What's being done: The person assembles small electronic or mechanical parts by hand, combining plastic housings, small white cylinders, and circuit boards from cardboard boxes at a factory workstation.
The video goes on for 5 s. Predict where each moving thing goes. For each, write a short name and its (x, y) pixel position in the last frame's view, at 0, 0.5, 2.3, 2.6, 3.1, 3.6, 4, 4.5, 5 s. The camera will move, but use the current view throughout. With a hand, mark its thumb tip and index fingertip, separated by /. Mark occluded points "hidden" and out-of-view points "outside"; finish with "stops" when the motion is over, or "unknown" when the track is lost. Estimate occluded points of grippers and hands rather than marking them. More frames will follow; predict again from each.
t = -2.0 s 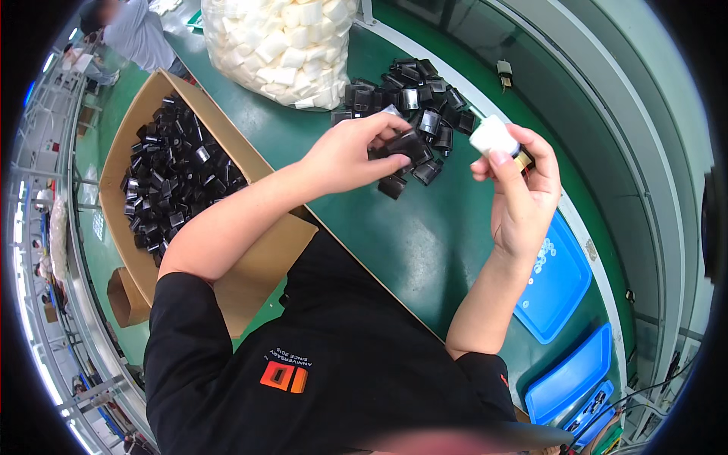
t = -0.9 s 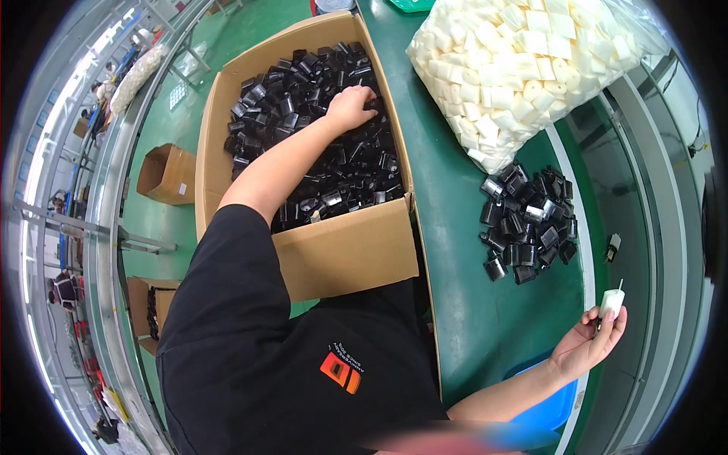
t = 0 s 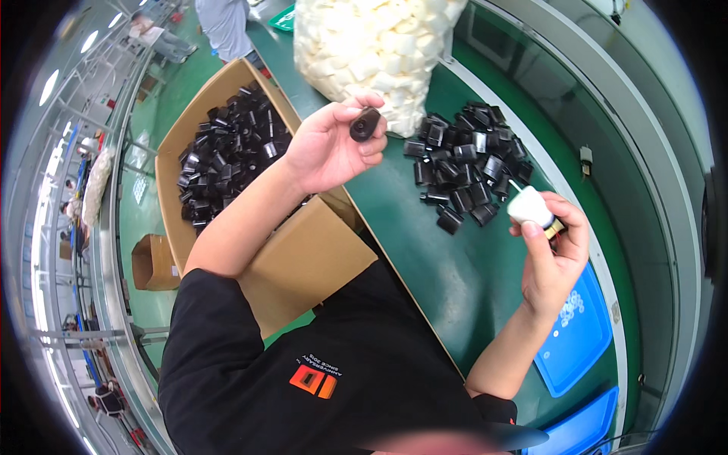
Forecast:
white cylinder and battery assembly: (537, 215) (613, 216) (538, 208) (549, 214) (559, 214) (628, 230) (642, 256) (646, 262) (538, 202)
black plastic housing: (364, 124) (485, 165) hidden hidden hidden hidden hidden hidden hidden
black plastic housing: hidden hidden (509, 228) (531, 236) (566, 249) (598, 262) (615, 282) (617, 274) (505, 202)
left hand: (352, 108)/(381, 99) (477, 175)/(489, 160) (507, 215)/(519, 217) (530, 205)/(548, 220) (560, 219)/(573, 229) (563, 230)/(576, 252) (581, 258)/(587, 280) (587, 274)/(600, 246) (494, 222)/(492, 192)
right hand: (526, 225)/(548, 203) (617, 226)/(626, 209) (529, 213)/(559, 196) (534, 220)/(572, 198) (543, 221)/(581, 181) (641, 239)/(631, 218) (652, 264)/(643, 248) (656, 273)/(647, 253) (550, 211)/(548, 192)

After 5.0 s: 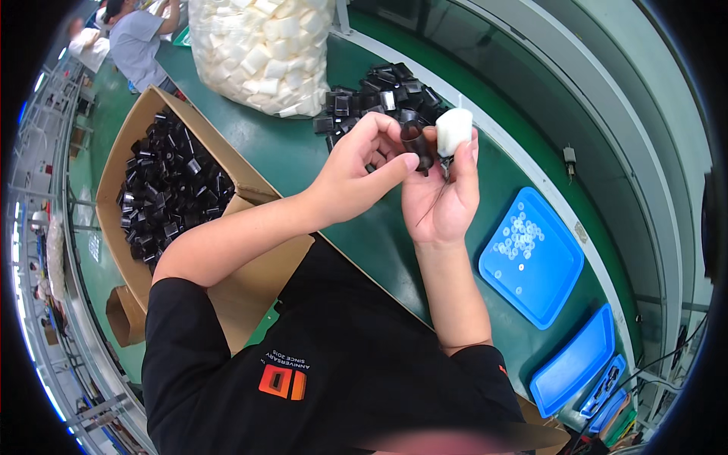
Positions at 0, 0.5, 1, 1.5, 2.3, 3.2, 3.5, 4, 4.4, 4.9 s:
white cylinder and battery assembly: (452, 139) (452, 138) (429, 166) (438, 159) (426, 150) hidden hidden hidden hidden (392, 131)
black plastic housing: (416, 148) (365, 134) (373, 153) (385, 150) (398, 152) (430, 185) (430, 187) (411, 166) (401, 157) (407, 148)
left hand: (410, 171)/(401, 142) (364, 154)/(366, 116) (369, 172)/(389, 136) (391, 168)/(403, 134) (398, 189)/(409, 123) (414, 202)/(431, 156) (415, 199)/(433, 159) (406, 185)/(420, 137) (404, 188)/(407, 108) (404, 177)/(382, 92)
right hand: (467, 145)/(460, 126) (448, 151)/(464, 127) (414, 175)/(426, 150) (419, 164)/(430, 147) (427, 154)/(424, 134) (448, 162)/(417, 150) (442, 160)/(423, 156) (440, 157)/(428, 123) (406, 179)/(409, 125) (413, 168)/(401, 120)

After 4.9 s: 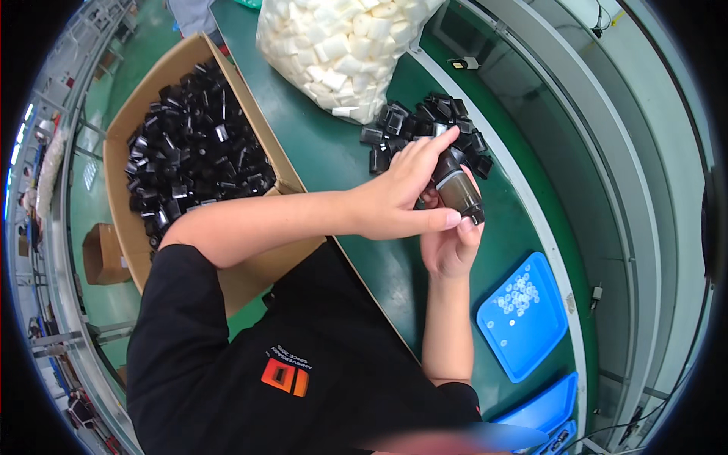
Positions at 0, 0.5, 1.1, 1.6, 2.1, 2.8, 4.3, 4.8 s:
white cylinder and battery assembly: (452, 176) (446, 178) (451, 173) (532, 192) hidden hidden (576, 270) (576, 270)
black plastic housing: (461, 197) (461, 195) (461, 191) (540, 197) hidden hidden (581, 271) (581, 271)
white cylinder and battery assembly: (463, 63) (463, 63) (463, 63) (463, 63) (463, 63) hidden (485, 189) (479, 200)
black plastic housing: hidden hidden hidden hidden hidden (202, 143) (431, 176) (431, 180)
left hand: (452, 225)/(453, 133) (457, 224)/(452, 137) (456, 218)/(461, 146) (327, 116)/(340, 87) (215, 149)/(214, 127) (207, 147)/(206, 132) (428, 193)/(455, 161) (429, 198)/(454, 169)
right hand: (463, 219)/(458, 165) (471, 218)/(458, 166) (471, 212)/(459, 163) (531, 199)/(541, 186) (549, 193)/(561, 182) (487, 94)/(500, 95) (478, 197)/(486, 171) (461, 206)/(471, 182)

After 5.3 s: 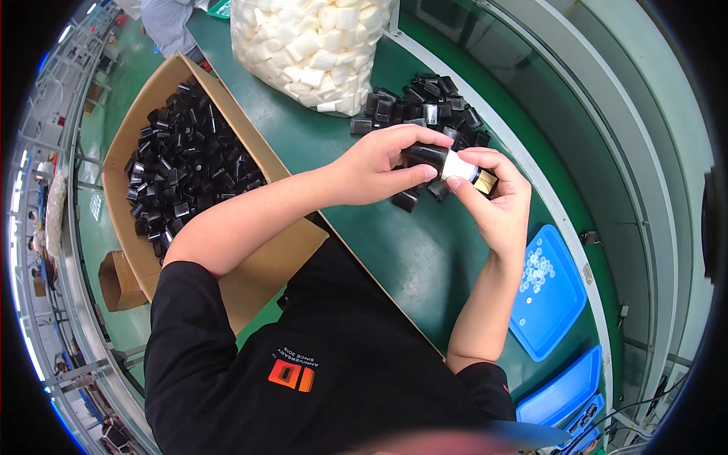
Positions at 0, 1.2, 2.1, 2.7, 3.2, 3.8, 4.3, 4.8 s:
white cylinder and battery assembly: (472, 174) hidden hidden hidden hidden (442, 141) (443, 140) (438, 136)
black plastic housing: (427, 157) (465, 209) (467, 208) (466, 204) (445, 175) (455, 164) (454, 164) (447, 156)
left hand: (431, 173)/(450, 141) (450, 229)/(472, 180) (457, 224)/(484, 176) (454, 220)/(481, 175) (439, 188)/(461, 124) (435, 194)/(436, 110) (436, 194)/(438, 109) (434, 191)/(436, 103)
right hand: (452, 181)/(462, 159) (475, 185)/(463, 178) (481, 187)/(465, 175) (485, 183)/(468, 169) (445, 184)/(453, 128) (455, 185)/(447, 130) (461, 186)/(444, 132) (456, 173)/(441, 128)

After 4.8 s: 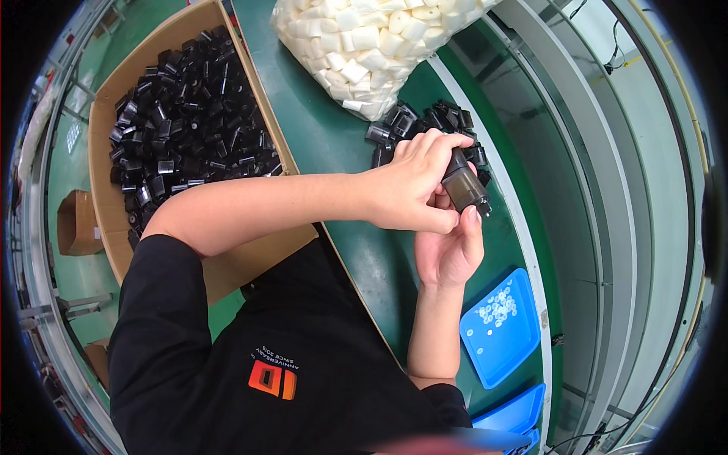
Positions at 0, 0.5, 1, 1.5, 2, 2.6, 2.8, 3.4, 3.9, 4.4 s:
white cylinder and battery assembly: (457, 168) (460, 175) (472, 176) (476, 183) (488, 185) (493, 185) (469, 180) (474, 177) (542, 224) (552, 245)
black plastic housing: (466, 191) (467, 201) (490, 195) (495, 202) (506, 204) (513, 198) (492, 193) (496, 191) (547, 234) (555, 254)
left hand: (445, 219)/(469, 140) (442, 224)/(472, 150) (451, 174)/(457, 155) (450, 187)/(444, 181) (446, 186)/(454, 170) (449, 175)/(457, 144) (441, 179)/(450, 171) (432, 175)/(442, 164) (341, 120)/(359, 90) (214, 177)/(214, 143)
right hand: (476, 211)/(466, 163) (471, 218)/(466, 168) (488, 206)/(483, 174) (467, 202)/(479, 180) (470, 206)/(490, 188) (473, 208)/(506, 183) (459, 204)/(492, 173) (470, 199)/(487, 175) (545, 232)/(550, 230) (510, 190)/(518, 181)

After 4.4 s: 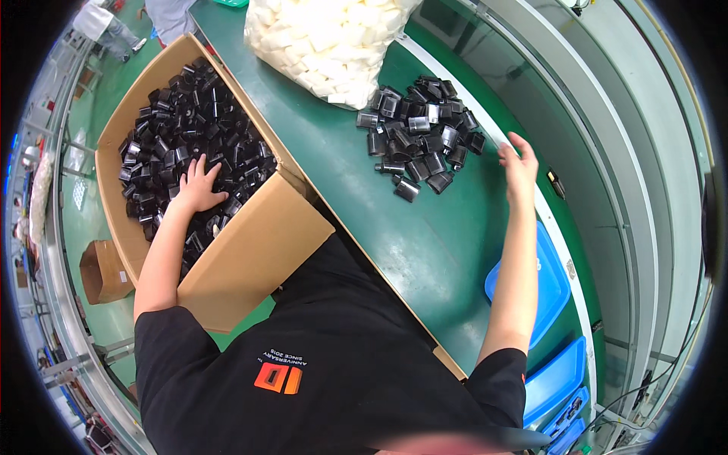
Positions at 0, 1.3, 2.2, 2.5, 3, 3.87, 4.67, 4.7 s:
black plastic housing: hidden (392, 135) (416, 166) (417, 165) (420, 174) (425, 189) stops
left hand: (223, 197)/(215, 167) (389, 150)/(403, 129) (422, 181)/(431, 165) (424, 181)/(432, 166) (428, 195)/(429, 188) (422, 208)/(432, 186) (420, 211)/(427, 192) (420, 211)/(427, 192)
right hand: (504, 144)/(510, 134) (450, 183)/(460, 166) (435, 189)/(448, 173) (436, 190)/(450, 175) (450, 179)/(460, 171) (412, 192)/(414, 174) (410, 197)/(412, 181) (410, 197)/(412, 181)

